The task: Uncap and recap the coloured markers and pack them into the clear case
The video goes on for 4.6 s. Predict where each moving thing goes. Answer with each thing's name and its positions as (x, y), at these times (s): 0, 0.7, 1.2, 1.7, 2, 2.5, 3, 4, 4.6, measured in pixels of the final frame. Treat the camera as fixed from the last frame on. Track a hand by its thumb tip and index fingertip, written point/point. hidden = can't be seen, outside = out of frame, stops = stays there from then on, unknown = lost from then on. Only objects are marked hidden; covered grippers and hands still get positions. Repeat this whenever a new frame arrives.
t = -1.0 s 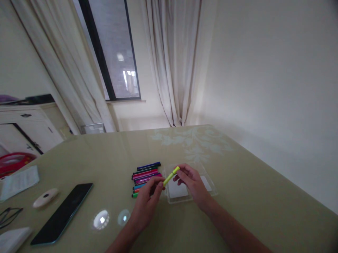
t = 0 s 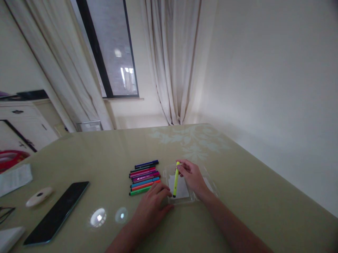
yellow marker: (176, 179) (173, 182) (171, 187) stops
bright green marker: (143, 190) (143, 190) (143, 190) (143, 190) (150, 188) (150, 192) (164, 186) (174, 185) (174, 186)
left hand: (170, 205)/(173, 198) (169, 207)/(175, 192) (170, 207)/(175, 197) (171, 205)/(175, 197) (153, 187)/(154, 189) (153, 190)/(153, 191) (166, 188)/(166, 183) (174, 206)/(179, 199) (164, 193)/(167, 189)
right hand: (177, 165)/(175, 162) (173, 169)/(171, 164) (171, 177)/(168, 171) (171, 179)/(169, 181) (172, 175)/(170, 175) (171, 174)/(169, 176) (165, 177)/(166, 175) (172, 174)/(169, 172) (174, 176)/(172, 178)

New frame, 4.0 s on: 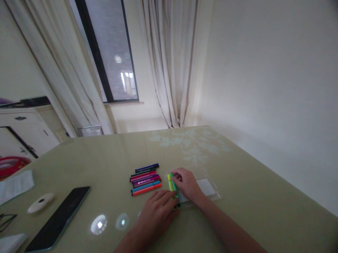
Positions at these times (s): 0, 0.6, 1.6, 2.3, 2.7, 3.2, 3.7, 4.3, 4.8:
orange marker: (146, 190) (146, 190) (169, 184) (182, 179) (179, 187) (178, 188) stops
light blue marker: (146, 186) (146, 186) (146, 186) (146, 186) (146, 186) (146, 186) (146, 186) (154, 188) (166, 183)
left hand: (175, 210)/(180, 203) (165, 197)/(168, 193) (168, 192)/(170, 189) (176, 214)/(179, 198) (174, 210)/(180, 200) (170, 208)/(183, 198) (171, 209)/(184, 198) (151, 188)/(152, 188) (160, 185)/(164, 186)
right hand: (173, 178)/(170, 175) (175, 179)/(173, 181) (173, 171)/(173, 175) (180, 165)/(180, 163) (175, 173)/(175, 170) (176, 179)/(174, 180) (177, 180)/(175, 183) (181, 169)/(179, 171) (170, 178)/(169, 177)

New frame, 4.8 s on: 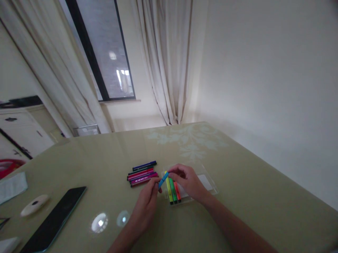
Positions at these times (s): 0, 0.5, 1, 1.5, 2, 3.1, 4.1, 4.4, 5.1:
light blue marker: (163, 181) (166, 180) (168, 176) (181, 182) (178, 183) (173, 187) stops
brown marker: (144, 183) (144, 183) (144, 183) (144, 183) (144, 183) (147, 181) (162, 179) (164, 181) (177, 185)
left hand: (158, 183)/(162, 183) (162, 185)/(163, 180) (162, 186)/(162, 182) (174, 207)/(179, 193) (167, 204)/(180, 192) (146, 181)/(148, 180) (162, 186)/(163, 185) (163, 188)/(166, 185) (171, 206)/(180, 193)
right hand: (168, 175)/(167, 174) (171, 169)/(171, 168) (175, 165)/(175, 162) (178, 166)/(177, 164) (176, 168)/(173, 167) (176, 174)/(174, 177) (171, 169)/(171, 172) (171, 168)/(171, 170) (176, 172)/(174, 170)

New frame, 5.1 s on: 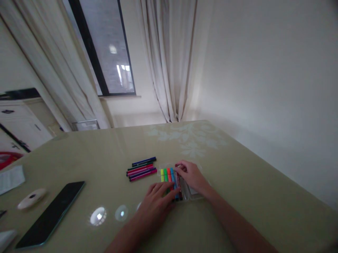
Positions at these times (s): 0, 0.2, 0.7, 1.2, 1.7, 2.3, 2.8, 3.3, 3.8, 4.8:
clear plastic marker case: (184, 182) (184, 182) (184, 182) (184, 182) (184, 182) (184, 182) (185, 184) (182, 191) (180, 197) (171, 195)
magenta marker: (143, 176) (143, 176) (150, 173) (164, 176) (184, 172) (179, 184) (164, 198) stops
dark purple marker: (142, 174) (142, 174) (142, 174) (142, 174) (142, 174) (142, 174) (142, 174) (141, 172) (161, 177) (177, 181)
left hand: (170, 202)/(180, 189) (170, 202)/(180, 190) (148, 179)/(151, 175) (160, 183)/(158, 184) (172, 203)/(176, 190) (170, 204)/(183, 195) (152, 180)/(156, 172) (142, 174)/(144, 174) (161, 181)/(163, 179) (175, 218)/(171, 181)
right hand: (175, 169)/(173, 168) (176, 172)/(173, 172) (176, 170)/(174, 173) (167, 172)/(166, 174) (181, 161)/(181, 159) (177, 174)/(174, 171) (187, 165)/(183, 160) (185, 167)/(181, 165) (168, 170)/(167, 173) (174, 166)/(173, 162)

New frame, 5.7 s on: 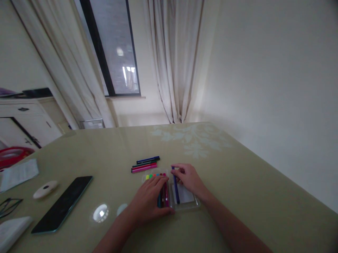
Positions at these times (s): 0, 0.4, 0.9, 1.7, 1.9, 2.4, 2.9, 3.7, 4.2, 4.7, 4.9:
pink marker: (145, 169) (145, 169) (145, 169) (145, 169) (145, 169) (146, 167) (169, 171) (178, 180) (177, 185) stops
left hand: (172, 213)/(170, 179) (172, 212)/(171, 182) (172, 211)/(176, 194) (175, 210)/(177, 199) (154, 177)/(156, 175) (142, 170)/(143, 171) (165, 181)/(167, 179) (177, 213)/(175, 185) (177, 213)/(176, 188) (175, 212)/(178, 193) (175, 211)/(179, 195)
right hand: (171, 171)/(169, 167) (171, 171)/(169, 168) (172, 175)/(168, 171) (172, 178)/(171, 178) (172, 177)/(170, 177) (170, 174)/(169, 175) (173, 164)/(171, 168) (175, 168)/(175, 164) (174, 174)/(172, 168) stops

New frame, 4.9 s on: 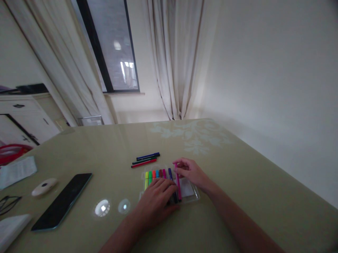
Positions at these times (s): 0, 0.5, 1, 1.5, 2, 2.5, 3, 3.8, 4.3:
pink marker: (178, 182) (178, 182) (178, 184) (177, 185) (172, 173) stops
red marker: (144, 164) (144, 164) (144, 164) (144, 164) (146, 165) (176, 168) (179, 179) (177, 182) (178, 183)
left hand: (176, 207)/(179, 191) (176, 206)/(180, 193) (176, 206)/(180, 196) (179, 207)/(180, 196) (137, 166)/(139, 167) (169, 183)/(172, 177) (177, 203)/(178, 181) (175, 202)/(180, 186) (177, 201)/(181, 186)
right hand: (174, 169)/(173, 165) (174, 168)/(174, 164) (173, 170)/(172, 167) (174, 173)/(173, 175) (175, 167)/(174, 170) (177, 159)/(175, 157) (177, 166)/(173, 161) (174, 171)/(171, 167) (175, 172)/(172, 172)

